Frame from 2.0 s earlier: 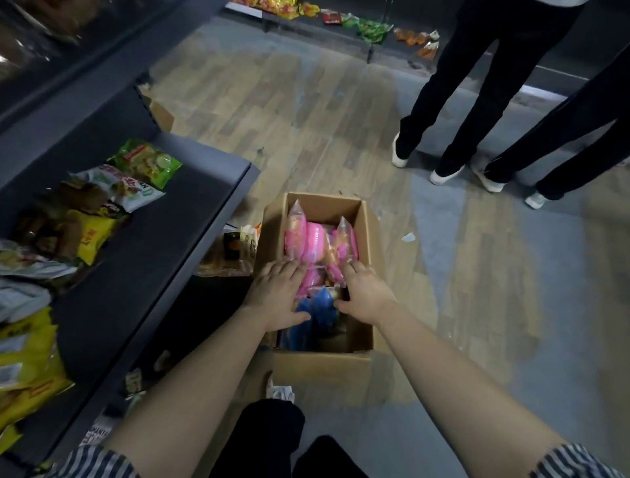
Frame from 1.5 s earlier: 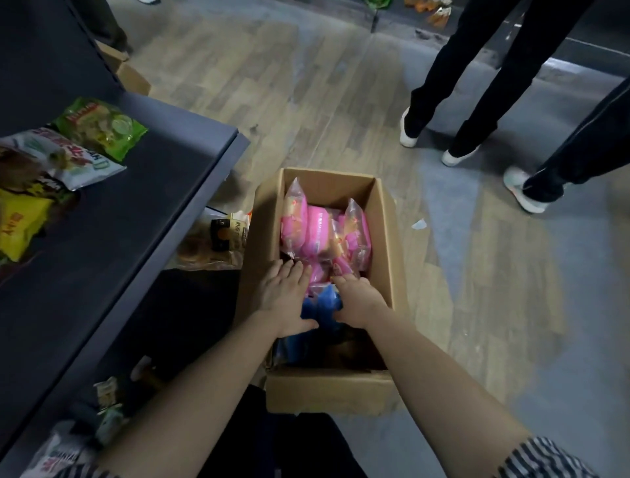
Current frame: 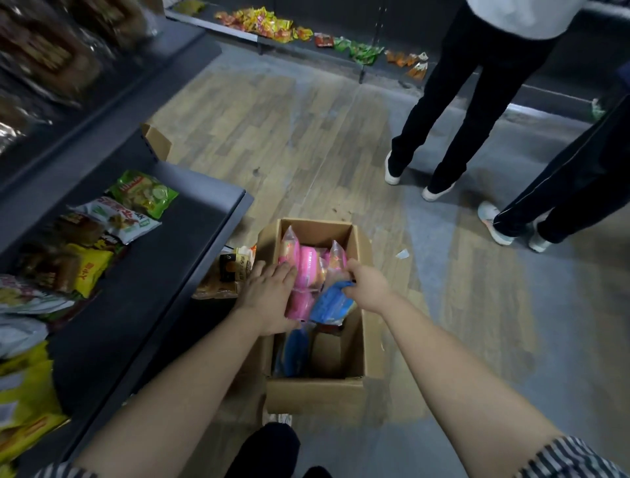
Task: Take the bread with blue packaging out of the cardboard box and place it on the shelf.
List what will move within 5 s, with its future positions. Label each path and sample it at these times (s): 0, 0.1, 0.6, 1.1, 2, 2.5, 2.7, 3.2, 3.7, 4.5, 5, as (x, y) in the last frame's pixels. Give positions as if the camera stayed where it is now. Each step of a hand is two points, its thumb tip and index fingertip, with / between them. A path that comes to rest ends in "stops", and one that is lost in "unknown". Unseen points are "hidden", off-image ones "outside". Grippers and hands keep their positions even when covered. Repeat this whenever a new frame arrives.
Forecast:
blue-packaged bread: (332, 304) (334, 288) (365, 231) (374, 231) (386, 245) (373, 194) (395, 195) (402, 220) (404, 199) (18, 346) hidden
left hand: (309, 321)/(298, 260) (308, 310)/(298, 246) (346, 270)/(335, 210) (334, 233)/(339, 249) (388, 239)/(374, 235) (383, 197)/(373, 202) (379, 167)/(334, 190) (362, 245)/(375, 182) (361, 221)/(372, 152) (5, 398)/outside unknown
right hand: (347, 290)/(348, 280) (355, 278)/(358, 268) (393, 208)/(405, 219) (421, 248)/(394, 188) (440, 219)/(415, 155) (373, 235)/(385, 197) (397, 233)/(406, 197) (417, 247)/(414, 200) (428, 238)/(426, 177) (136, 338)/(100, 246) unknown

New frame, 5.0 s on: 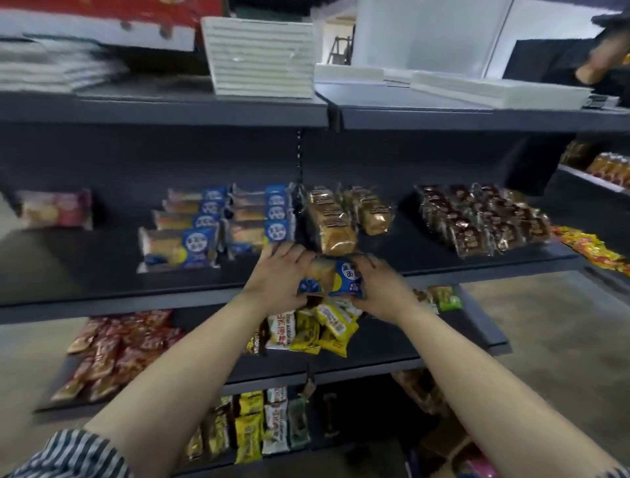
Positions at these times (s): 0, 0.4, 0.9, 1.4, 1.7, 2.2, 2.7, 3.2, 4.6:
blue-packaged bread: (330, 277) (261, 263) (258, 257) (258, 251) (259, 251) (258, 251) (258, 251) (257, 252) hidden
left hand: (313, 293)/(314, 246) (234, 292)/(239, 247) (233, 277)/(244, 234) (252, 268)/(242, 233) (249, 267)/(245, 231) (251, 265)/(242, 230) (252, 267)/(243, 232) (249, 266)/(239, 231) (598, 441)/(606, 377)
right hand: (344, 297)/(349, 258) (285, 280)/(280, 242) (273, 271)/(272, 230) (274, 267)/(276, 225) (273, 264)/(279, 226) (271, 260)/(280, 227) (270, 262)/(280, 227) (265, 268)/(284, 229) outside

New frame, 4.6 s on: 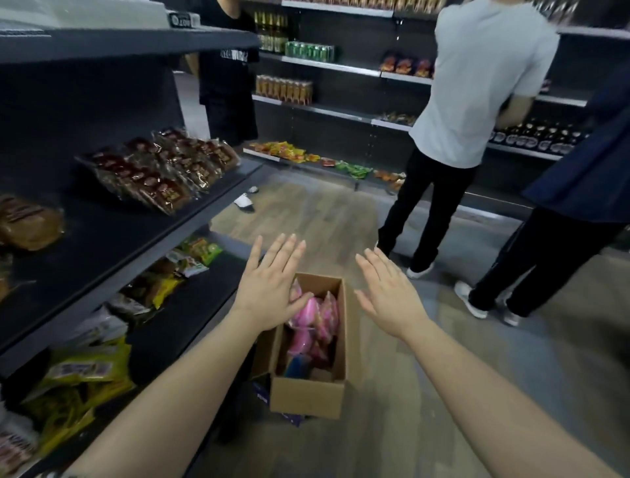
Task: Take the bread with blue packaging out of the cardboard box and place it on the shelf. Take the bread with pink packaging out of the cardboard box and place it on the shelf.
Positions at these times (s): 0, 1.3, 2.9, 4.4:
blue-packaged bread: (297, 368) (297, 368) (287, 381) (314, 304)
left hand: (309, 295)/(296, 249) (288, 330)/(283, 304) (292, 350)/(295, 325) (305, 320)/(308, 286)
right hand: (357, 293)/(362, 264) (320, 335)/(314, 320) (298, 367)/(291, 350) (320, 295)/(321, 299)

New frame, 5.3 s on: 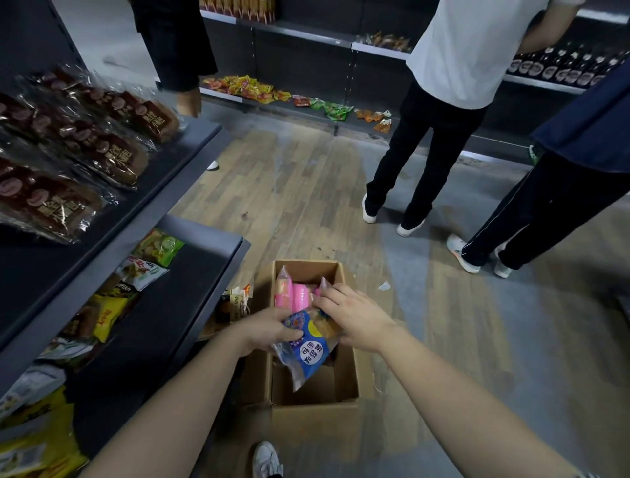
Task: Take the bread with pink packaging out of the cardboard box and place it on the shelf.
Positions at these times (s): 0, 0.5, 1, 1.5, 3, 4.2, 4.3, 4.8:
blue-packaged bread: (306, 344) (303, 316) (311, 287) (340, 333) hidden hidden hidden hidden
left hand: (304, 338)/(305, 330) (317, 306)/(303, 296) (308, 281)/(296, 280) (326, 347)/(322, 280) unknown
right hand: (334, 333)/(312, 298) (330, 294)/(321, 266) (322, 314)/(331, 284) (348, 343)/(348, 296) outside unknown

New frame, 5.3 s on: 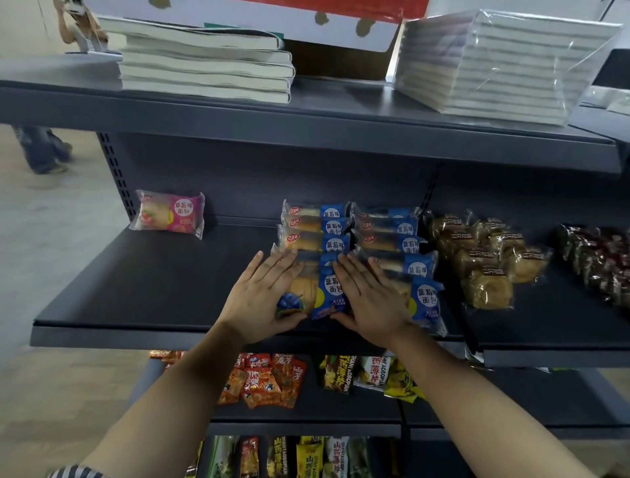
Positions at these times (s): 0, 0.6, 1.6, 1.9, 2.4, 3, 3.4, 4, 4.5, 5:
blue-packaged bread: (312, 294) (312, 293) (303, 301) (310, 311) (310, 311) (310, 311) hidden hidden hidden hidden
left hand: (304, 311)/(298, 263) (303, 313)/(295, 261) (290, 319)/(288, 270) (313, 315)/(310, 258) (466, 347)/(475, 275) outside outside outside outside outside
right hand: (333, 311)/(340, 263) (331, 311)/(340, 263) (338, 321)/(345, 272) (343, 318)/(353, 265) (489, 351)/(515, 303) outside outside outside outside outside

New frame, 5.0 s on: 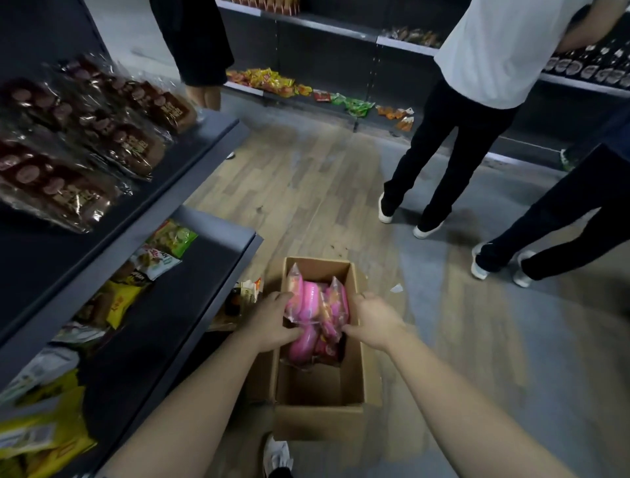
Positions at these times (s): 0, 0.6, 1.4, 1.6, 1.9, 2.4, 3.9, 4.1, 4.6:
pink-packaged bread: (339, 300) (339, 300) (335, 296) (335, 296) (338, 292) (357, 273) (377, 257) (376, 260) (362, 278)
left hand: (305, 329)/(294, 289) (318, 334)/(311, 303) (324, 329)/(315, 298) (323, 329)/(314, 297) (323, 328)/(312, 293) (331, 318)/(318, 273) (367, 277)/(362, 242) (361, 290)/(367, 234) (336, 319)/(342, 257)
right hand: (342, 327)/(350, 306) (330, 323)/(339, 306) (333, 317)/(328, 298) (335, 318)/(331, 300) (332, 309)/(336, 294) (354, 294)/(354, 280) (398, 289)/(397, 230) (398, 288)/(399, 239) (392, 319)/(392, 256)

